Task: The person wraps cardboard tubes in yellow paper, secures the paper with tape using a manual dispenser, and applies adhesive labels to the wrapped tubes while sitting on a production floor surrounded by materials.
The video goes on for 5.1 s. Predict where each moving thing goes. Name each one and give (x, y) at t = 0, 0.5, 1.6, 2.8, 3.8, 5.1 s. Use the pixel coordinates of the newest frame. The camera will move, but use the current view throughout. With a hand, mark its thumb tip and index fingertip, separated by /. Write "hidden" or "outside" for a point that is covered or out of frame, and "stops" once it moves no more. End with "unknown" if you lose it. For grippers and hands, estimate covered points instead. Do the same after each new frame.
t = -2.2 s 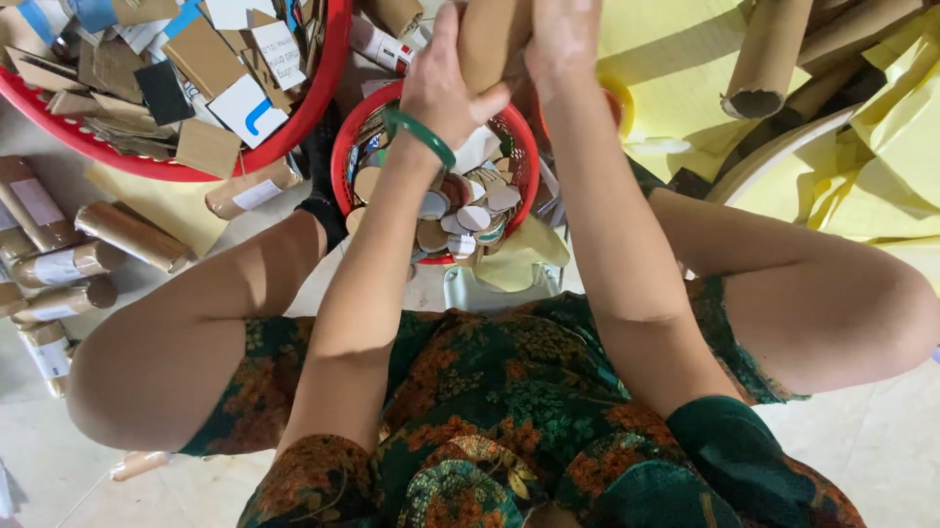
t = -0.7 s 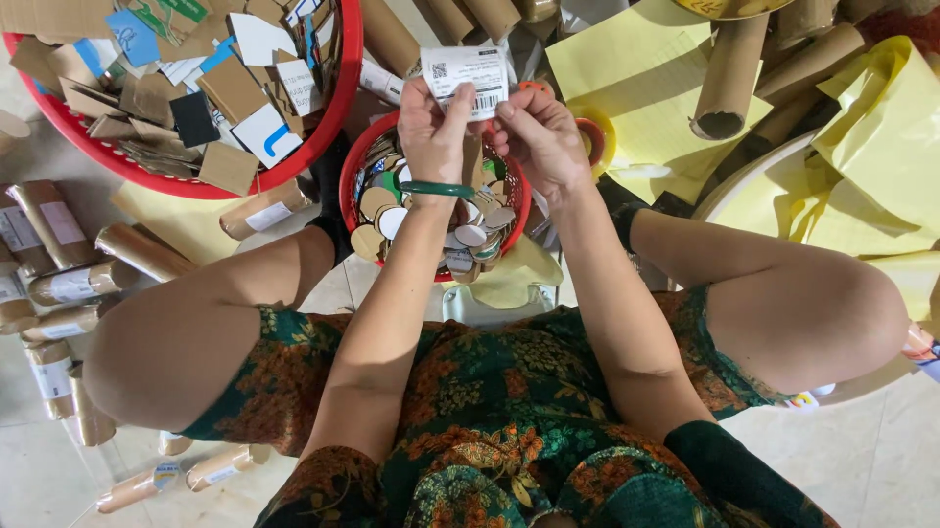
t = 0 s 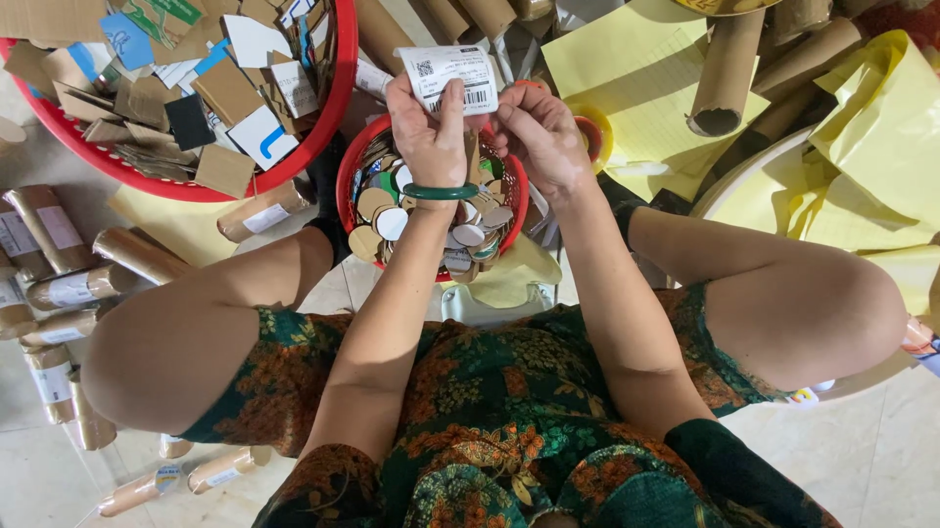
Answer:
taped brown cardboard tube: (472, 151) (472, 151) (472, 151) (463, 124) (471, 55) (648, 134)
white barcode shipping label: (449, 79) (476, 83) (416, 61) (556, 114) (479, 72) (623, 137)
translucent label backing sheet: hidden hidden (547, 50) hidden (601, 5) (601, 5)
left hand: (454, 83)/(431, 70) (495, 100)/(486, 82) (363, 76)/(363, 67) (453, 108)/(446, 88) (482, 92)/(458, 59) (590, 166)/(558, 114)
right hand: (504, 110)/(502, 108) (509, 98)/(505, 103) (605, 79)/(612, 73) (578, 98)/(591, 86) (497, 112)/(509, 63) (669, 63)/(682, 11)

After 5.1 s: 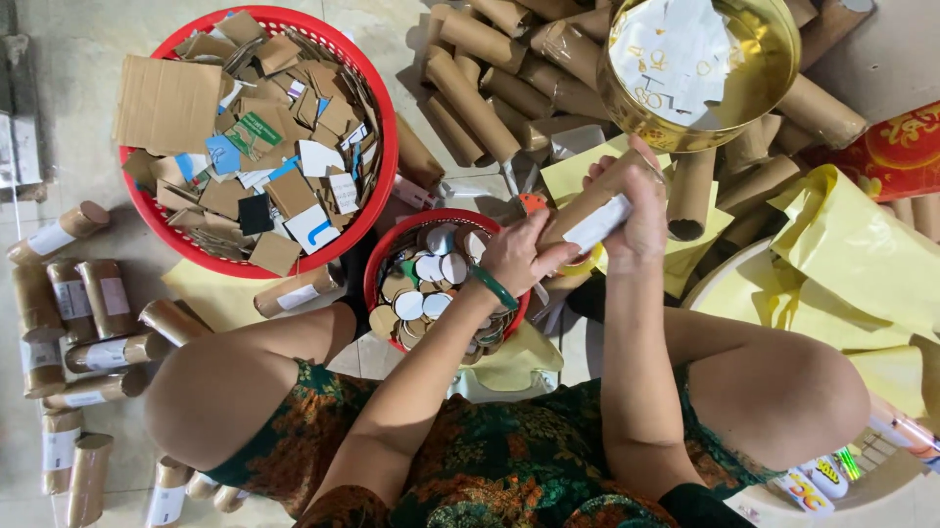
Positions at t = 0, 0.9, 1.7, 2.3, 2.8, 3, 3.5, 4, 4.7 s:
taped brown cardboard tube: (599, 208) (520, 199) (520, 151) (284, 271) (109, 359) stops
white barcode shipping label: (598, 223) (517, 217) (507, 150) (304, 260) (159, 339) (105, 368) stops
roll of Vietnam flag stickers: (414, 194) (414, 194) (414, 194) (414, 194) (416, 195) (414, 194) (471, 165) (509, 174) (519, 190)
small white printed paper slip: hidden hidden hidden hidden hidden hidden (478, 172) (509, 178) (521, 197)
left hand: (576, 248)/(551, 209) (497, 188)/(480, 158) (443, 189)/(458, 179) (451, 202)/(456, 195) (392, 185)/(396, 173) (396, 185)/(400, 175) (455, 177)/(452, 165) (501, 175)/(511, 166) (505, 187)/(532, 192)
right hand: (628, 172)/(637, 139) (569, 218)/(560, 195) (561, 183)/(542, 187) (497, 171)/(494, 159) (437, 215)/(455, 198) (432, 211)/(444, 197) (499, 198)/(495, 202) (524, 192)/(532, 181) (697, 80)/(708, 82)

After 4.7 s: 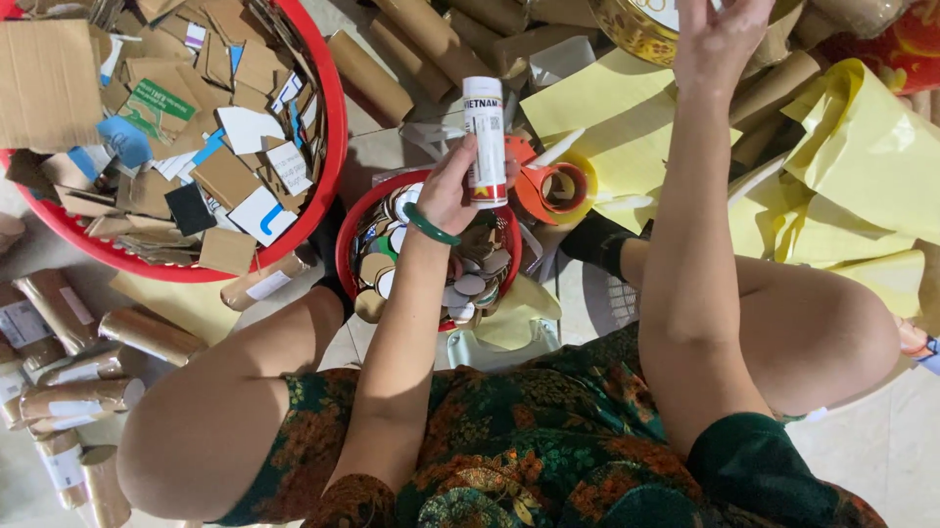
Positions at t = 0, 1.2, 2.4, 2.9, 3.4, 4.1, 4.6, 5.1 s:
roll of Vietnam flag stickers: (485, 141) (331, 171) (376, 185) (370, 173) (380, 181) (340, 159) (415, 174) (375, 170)
small white printed paper slip: (488, 148) (331, 144) (369, 160) (366, 145) (378, 151) (337, 147) (407, 178) (447, 190)
curled white shipping label with handwriting: (374, 141) (374, 141) (374, 141) (374, 141) (419, 191) (431, 178) (464, 216) (464, 216)
left hand: (468, 140)/(500, 140) (313, 161)/(346, 153) (379, 172)/(384, 169) (384, 166)/(374, 157) (393, 173)/(384, 166) (345, 143)/(352, 135) (395, 151)/(434, 163) (399, 202)/(373, 176)
right hand: outside (475, 118)/(475, 115) (438, 174)/(442, 172) (441, 183)/(440, 184) (442, 218)/(438, 217) (500, 147)/(489, 156) (420, 167)/(419, 150) (458, 180)/(467, 170)

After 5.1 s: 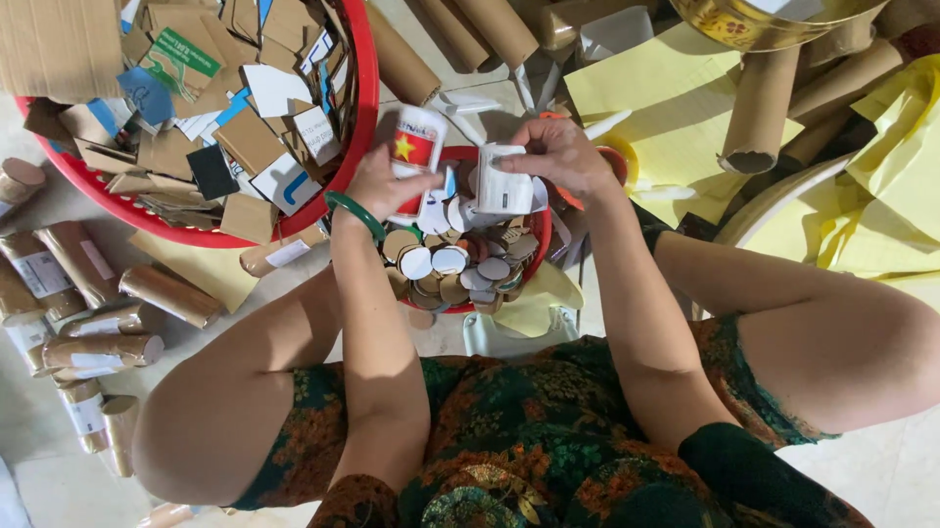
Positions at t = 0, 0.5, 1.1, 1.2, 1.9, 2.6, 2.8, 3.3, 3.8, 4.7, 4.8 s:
roll of Vietnam flag stickers: (416, 151) (438, 142) (482, 135) (487, 135) (493, 142) (523, 146) (531, 128) (534, 89) (562, 63) (585, 86) (589, 88)
small white printed paper slip: (502, 179) (457, 189) stops
yellow wrapping paper sheet: (654, 91) (654, 91) (654, 91) (654, 91) (654, 91) (670, 84) (685, 52) (582, 64) (574, 58) (607, 105) (621, 119)
left hand: (438, 186)/(413, 157) (465, 156)/(454, 130) (480, 130)/(488, 119) (480, 129)/(491, 119) (490, 134)/(503, 126) (518, 136)/(532, 128) (520, 119)/(541, 103) (537, 116)/(531, 76) (541, 128)/(547, 92) (541, 141)/(561, 109) (591, 176)/(569, 106)
right hand: (502, 167)/(512, 157) (497, 141)/(495, 131) (601, 91)/(624, 66) (622, 86)/(663, 59) (650, 110)/(684, 66) (720, 63)/(724, 77) (689, 54)/(721, 65) (622, 130)/(587, 132) (554, 138)/(595, 59) (553, 140)/(615, 80) (554, 136)/(625, 87)

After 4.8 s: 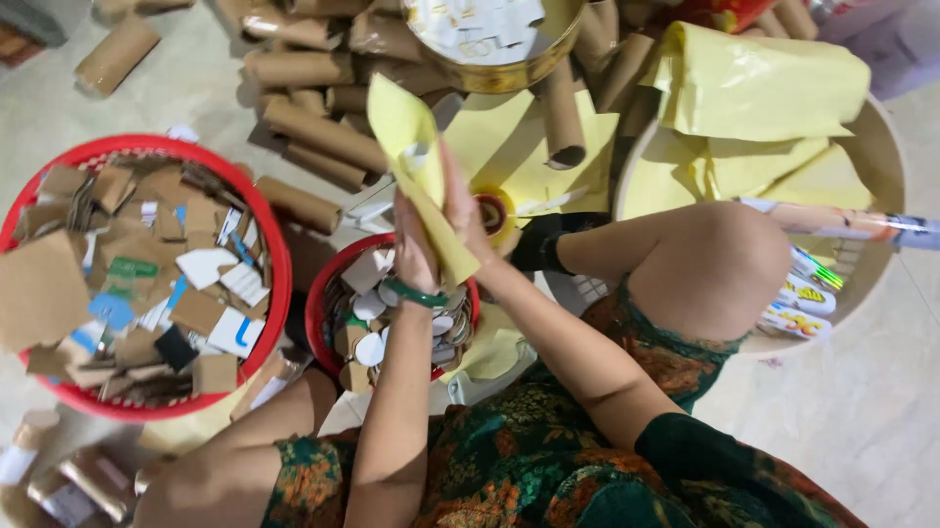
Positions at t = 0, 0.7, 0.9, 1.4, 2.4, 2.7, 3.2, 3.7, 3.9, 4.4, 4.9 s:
yellow wrapping paper sheet: (420, 173) (348, 193) (326, 201) (313, 213) (337, 215) (303, 217) (338, 240) (312, 226) (311, 231) (310, 226) (231, 273)
left hand: (457, 216)/(412, 174) (347, 210)/(364, 177) (343, 207)/(360, 189) (319, 204)/(322, 194) (334, 200)/(326, 182) (338, 195)/(315, 184) (299, 215)/(316, 203) (329, 216)/(325, 202) (313, 213)/(318, 207) (333, 211)/(340, 209) (251, 251)/(251, 246)
right hand: (413, 201)/(443, 142) (391, 226)/(380, 183) (373, 237)/(359, 190) (386, 243)/(402, 229) (403, 224)/(374, 214) (398, 234)/(356, 200) (375, 269)/(375, 250) (369, 238)/(382, 215) (367, 255)/(359, 217) (366, 240)/(374, 223) (389, 214)/(389, 209)

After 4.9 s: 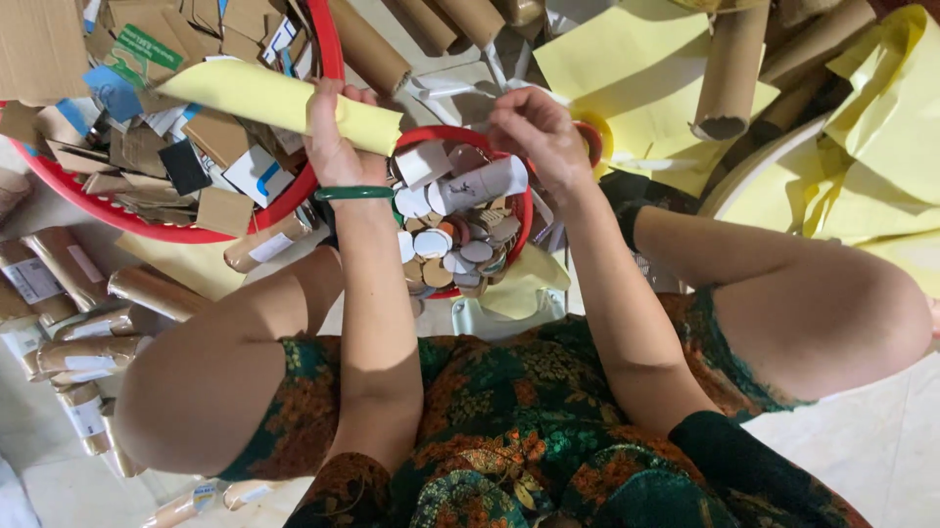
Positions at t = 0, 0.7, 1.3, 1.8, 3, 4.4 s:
yellow wrapping paper sheet: (286, 104) (257, 95) (274, 92) outside (464, 62) (459, 48)
open brown cardboard tube: (367, 47) (367, 47) (389, 28) (430, 42) (461, 68) (459, 61)
orange tape dispenser with tape roll: (587, 144) (587, 144) (587, 144) (587, 144) (587, 144) (554, 116)
left hand: (329, 88)/(325, 81) (305, 67)/(290, 68) (314, 62)/(298, 58) outside (451, 79)/(442, 40) (446, 80)/(438, 71)
right hand: (500, 114)/(500, 107) (393, 69)/(406, 28) (406, 49)/outside (426, 76)/outside (471, 77)/(476, 58) (538, 145)/(558, 96)

